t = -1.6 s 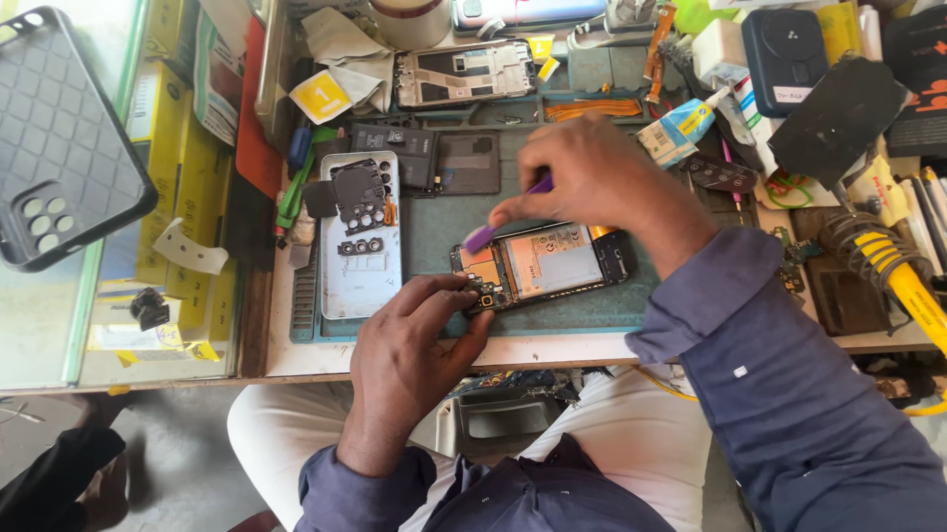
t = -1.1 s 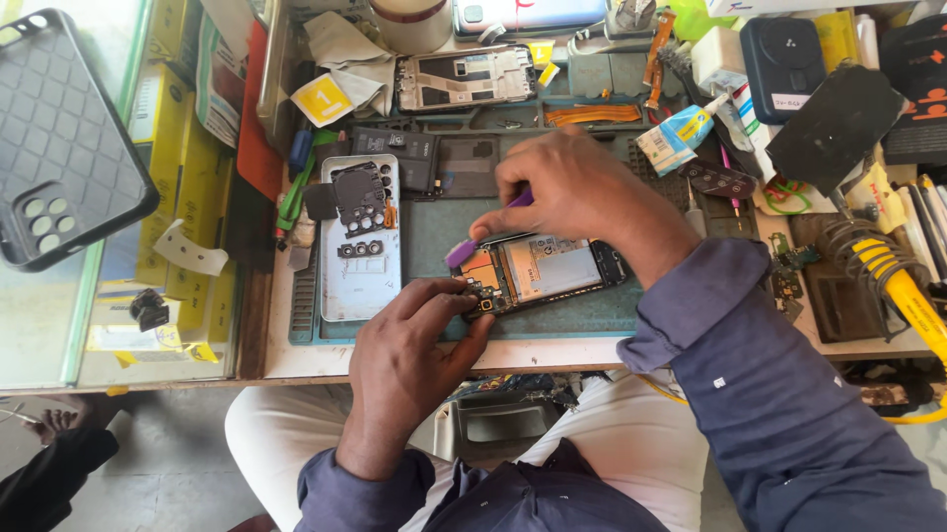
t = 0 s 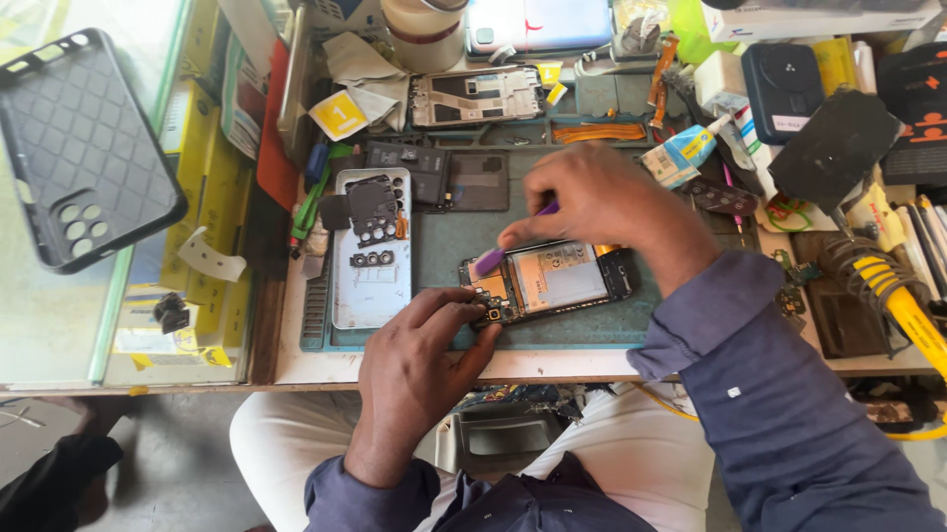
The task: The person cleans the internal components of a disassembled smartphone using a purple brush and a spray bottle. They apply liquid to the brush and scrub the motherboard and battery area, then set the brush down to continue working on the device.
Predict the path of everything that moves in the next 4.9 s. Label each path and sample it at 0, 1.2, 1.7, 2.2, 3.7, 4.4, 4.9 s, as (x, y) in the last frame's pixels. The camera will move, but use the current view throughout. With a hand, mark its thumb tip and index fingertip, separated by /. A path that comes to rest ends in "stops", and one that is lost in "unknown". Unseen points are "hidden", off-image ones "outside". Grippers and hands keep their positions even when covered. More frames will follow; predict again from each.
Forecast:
purple toothbrush: (530, 225) (532, 227) (544, 203) (541, 201) (547, 202) (544, 251) (547, 236)
left hand: (493, 330)/(477, 314) (484, 345)/(467, 332) stops
right hand: (512, 248)/(556, 216) (515, 248)/(551, 214) (528, 226)/(552, 197) (526, 225)/(547, 198) (525, 228)/(542, 194) (527, 280)/(558, 232) (531, 277)/(560, 233)

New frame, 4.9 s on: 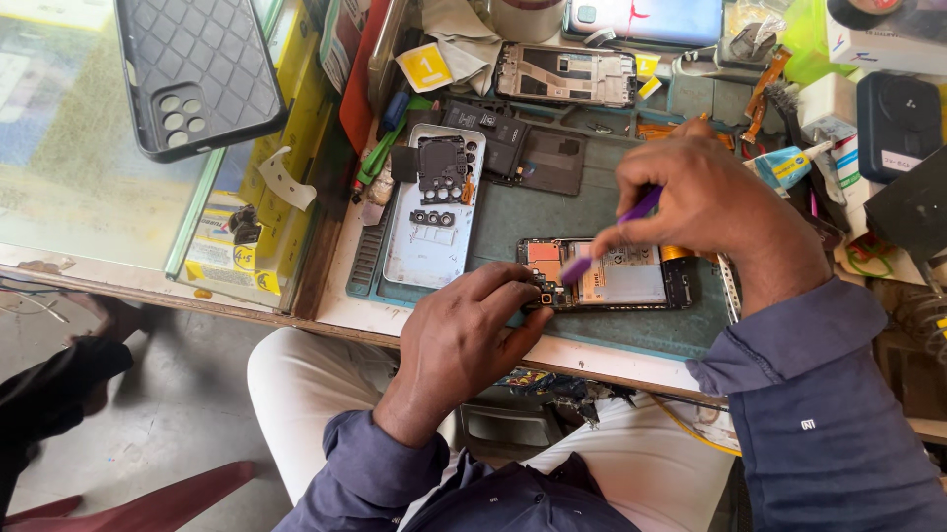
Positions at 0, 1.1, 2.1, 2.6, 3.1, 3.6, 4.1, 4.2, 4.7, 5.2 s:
purple toothbrush: (624, 225) (628, 211) (621, 221) (596, 213) (596, 208) (596, 213) (581, 218) (582, 215) stops
right hand: (599, 262)/(638, 224) (597, 249)/(644, 211) (595, 244)/(641, 209) (575, 232)/(631, 201) (567, 233)/(625, 199) (560, 236)/(618, 202) (560, 233)/(612, 201) (556, 237)/(607, 206) stops

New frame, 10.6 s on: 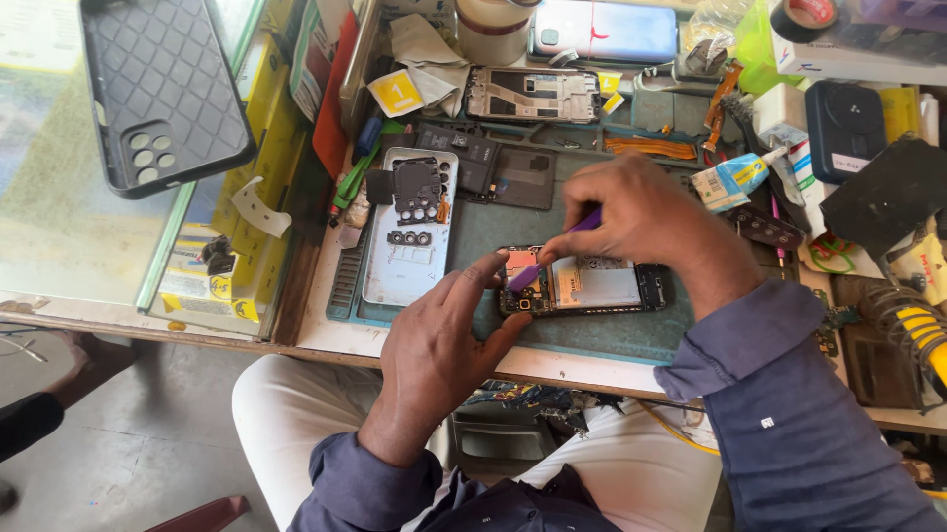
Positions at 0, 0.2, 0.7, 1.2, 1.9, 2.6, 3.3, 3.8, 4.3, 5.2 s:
purple toothbrush: (573, 236) (554, 250) (572, 236) (553, 251) (560, 246) (573, 237) (573, 230) (572, 233) (570, 241) (577, 237)
left hand: (524, 322)/(501, 251) (524, 321)/(504, 261) (524, 319)/(506, 266) (525, 320)/(506, 270) (524, 318)/(506, 274) (524, 317)/(506, 273) (521, 318)/(504, 274) (523, 317)/(506, 272) (524, 317)/(504, 275) (523, 316)/(505, 301)

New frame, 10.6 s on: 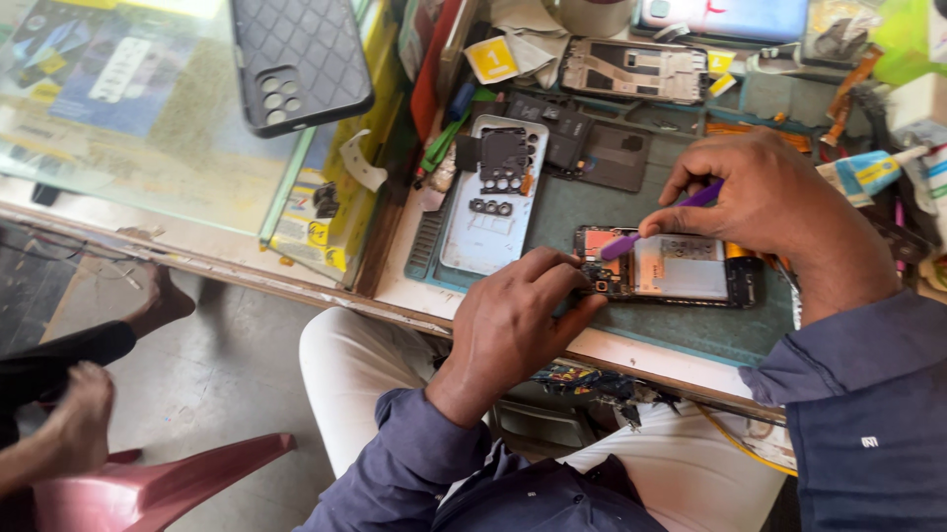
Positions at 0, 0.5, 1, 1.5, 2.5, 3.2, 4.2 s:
purple toothbrush: (678, 211) (675, 213) (678, 209) (689, 215) (698, 189) (668, 200) (628, 208)
right hand: (651, 236)/(677, 201) (653, 235)/(681, 202) (653, 234)/(680, 199) (659, 241)/(703, 209) (663, 211)/(711, 186) (654, 230)/(675, 204) (636, 221)/(636, 205)

